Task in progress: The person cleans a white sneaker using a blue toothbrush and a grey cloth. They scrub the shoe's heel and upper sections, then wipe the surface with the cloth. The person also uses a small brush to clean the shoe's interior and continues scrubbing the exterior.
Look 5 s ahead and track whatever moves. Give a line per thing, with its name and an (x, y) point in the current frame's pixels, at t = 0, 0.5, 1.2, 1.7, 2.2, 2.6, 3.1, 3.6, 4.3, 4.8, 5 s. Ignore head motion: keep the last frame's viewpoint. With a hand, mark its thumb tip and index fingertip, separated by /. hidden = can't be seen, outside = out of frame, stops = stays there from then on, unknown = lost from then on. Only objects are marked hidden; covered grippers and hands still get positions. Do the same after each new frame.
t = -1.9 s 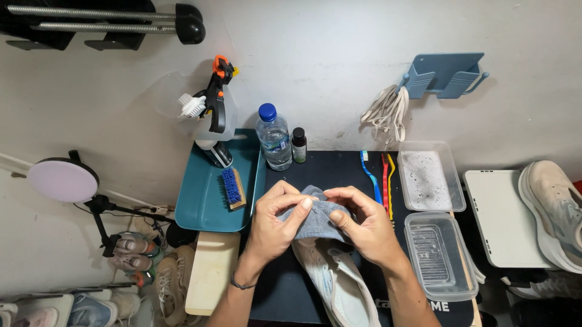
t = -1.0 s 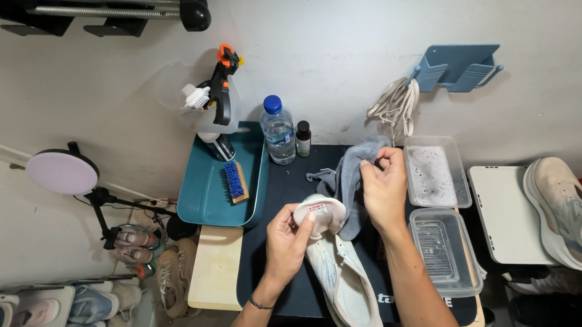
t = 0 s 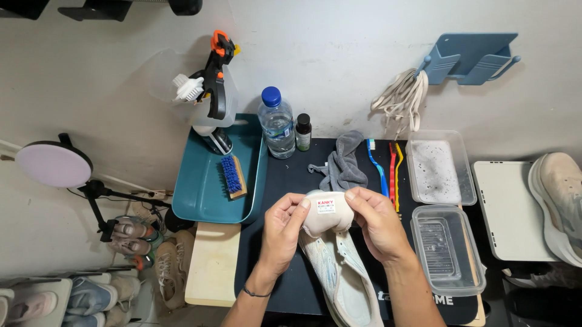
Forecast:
left hand: (308, 202)/(315, 204) (298, 200)/(305, 204) (307, 219)/(309, 228) (296, 219)/(302, 215) (292, 225)/(297, 213) (295, 219)/(299, 220) (293, 217)/(296, 225) (297, 216)/(299, 224) (290, 225)/(293, 233) (289, 226)/(293, 215) (290, 230)/(274, 198)
right hand: (347, 194)/(342, 207) (332, 215)/(331, 209) (326, 234)/(326, 218) (323, 214)/(318, 219) (319, 207)/(316, 218) (330, 209)/(322, 216) (336, 206)/(330, 214) (344, 205)/(337, 215) (342, 192)/(342, 174) (369, 176)/(352, 160) (397, 212)/(386, 203)

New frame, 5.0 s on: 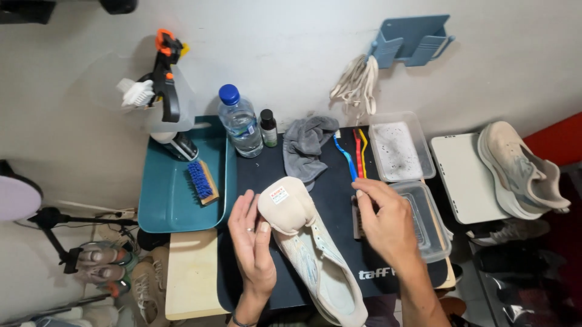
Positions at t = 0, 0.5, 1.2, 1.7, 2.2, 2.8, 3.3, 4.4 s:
wooden brush with yellow bristles: (358, 219) (375, 210) (440, 208) (422, 217) (432, 214) (420, 225) (446, 218) (466, 213)
left hand: (263, 226)/(243, 197) (325, 251)/(328, 240) (378, 215)/(376, 200) (402, 213)/(394, 218) (405, 213)/(400, 218) (404, 216)/(399, 221) (406, 215)/(399, 218) (398, 213)/(394, 220)
right hand: (363, 194)/(353, 186) (353, 235)/(362, 198) (435, 206)/(463, 188) (412, 231)/(418, 205) (420, 225)/(429, 205) (409, 240)/(417, 219) (434, 229)/(449, 206) (453, 226)/(484, 206)

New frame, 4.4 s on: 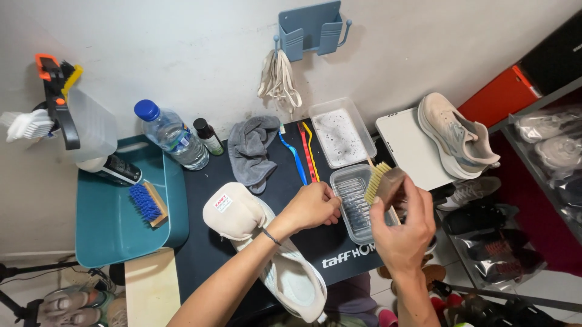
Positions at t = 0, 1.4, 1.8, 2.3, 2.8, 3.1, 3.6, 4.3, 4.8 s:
white unlaced sneaker with tongue pulled out: (268, 251) (268, 250) (263, 259) (260, 263) stops
wooden brush with yellow bristles: (384, 188) (253, 211) (227, 230) (201, 234) (223, 231) (210, 232) (206, 248) (209, 236) (203, 242)
left hand: (337, 199)/(336, 206) (211, 198)/(239, 189) (194, 219)/(230, 201) (190, 225)/(228, 208) (194, 226)/(228, 206) (193, 225)/(232, 206) (197, 223)/(239, 210) (203, 216)/(231, 216) (202, 216)/(226, 222)
right hand: (382, 202)/(404, 178) (269, 219)/(255, 198) (225, 247)/(220, 219) (193, 256)/(192, 236) (215, 234)/(214, 219) (195, 245)/(203, 237) (193, 272)/(189, 253) (202, 249)/(201, 228) (193, 278)/(178, 253)

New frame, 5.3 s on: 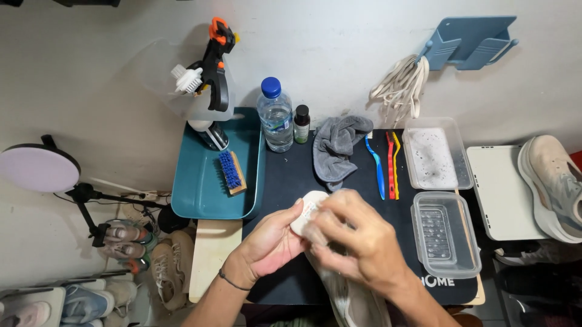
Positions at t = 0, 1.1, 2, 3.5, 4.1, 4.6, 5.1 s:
wooden brush with yellow bristles: (326, 224) (333, 230) (328, 227) (337, 222) (341, 222) (340, 210) (336, 219)
right hand: (311, 239)/(316, 223) (326, 260)/(317, 235) (312, 243)/(317, 221) (324, 236)/(330, 220) (330, 233)/(335, 218) (332, 210)/(338, 194) (321, 223)/(332, 206)

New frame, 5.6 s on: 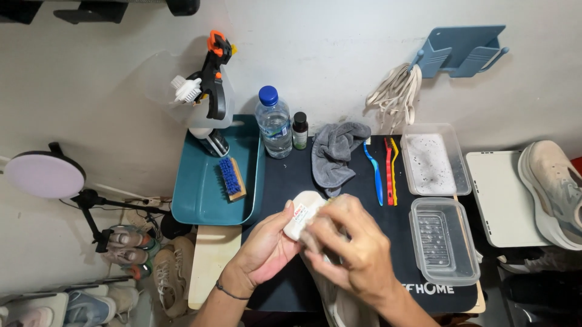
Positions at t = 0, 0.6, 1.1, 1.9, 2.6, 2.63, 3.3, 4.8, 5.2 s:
wooden brush with yellow bristles: (322, 231) (325, 223) (327, 220) (313, 226) (314, 222) (308, 232) (321, 219) (319, 235) (329, 224)
left hand: (292, 202)/(321, 202) (283, 202)/(308, 199) (288, 203)/(312, 204) (294, 207)/(316, 213) (294, 202)/(314, 214) (293, 203)/(315, 212) (296, 206)/(318, 215) (294, 192)/(317, 200) (295, 196)/(319, 197)
right hand: (305, 245)/(312, 228) (313, 242)/(313, 224) (316, 234)/(319, 215) (299, 250)/(299, 224) (300, 251)/(292, 228) (301, 249)/(295, 226) (304, 244)/(305, 221) (302, 264)/(298, 241) (315, 229)/(323, 207)

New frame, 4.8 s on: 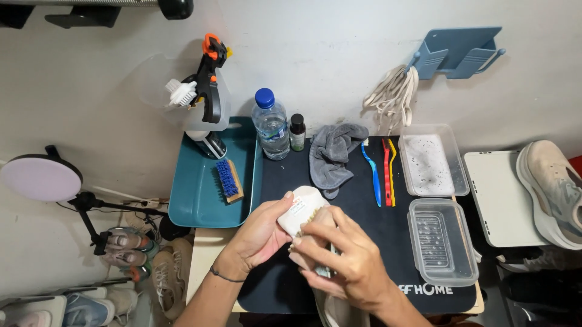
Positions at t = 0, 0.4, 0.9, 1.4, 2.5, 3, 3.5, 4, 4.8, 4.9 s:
wooden brush with yellow bristles: (317, 238) (327, 227) (324, 226) (335, 220) (322, 223) (315, 232) (319, 230) (321, 226) (329, 221) (333, 223)
right hand: (300, 267)/(296, 244) (313, 232)/(321, 210) (309, 234)/(315, 214) (325, 229)/(331, 206) (310, 253)/(305, 231) (299, 265)/(292, 245) (302, 260)/(298, 238) (304, 254)/(301, 235) (313, 238)/(316, 220) (317, 250)/(315, 229)

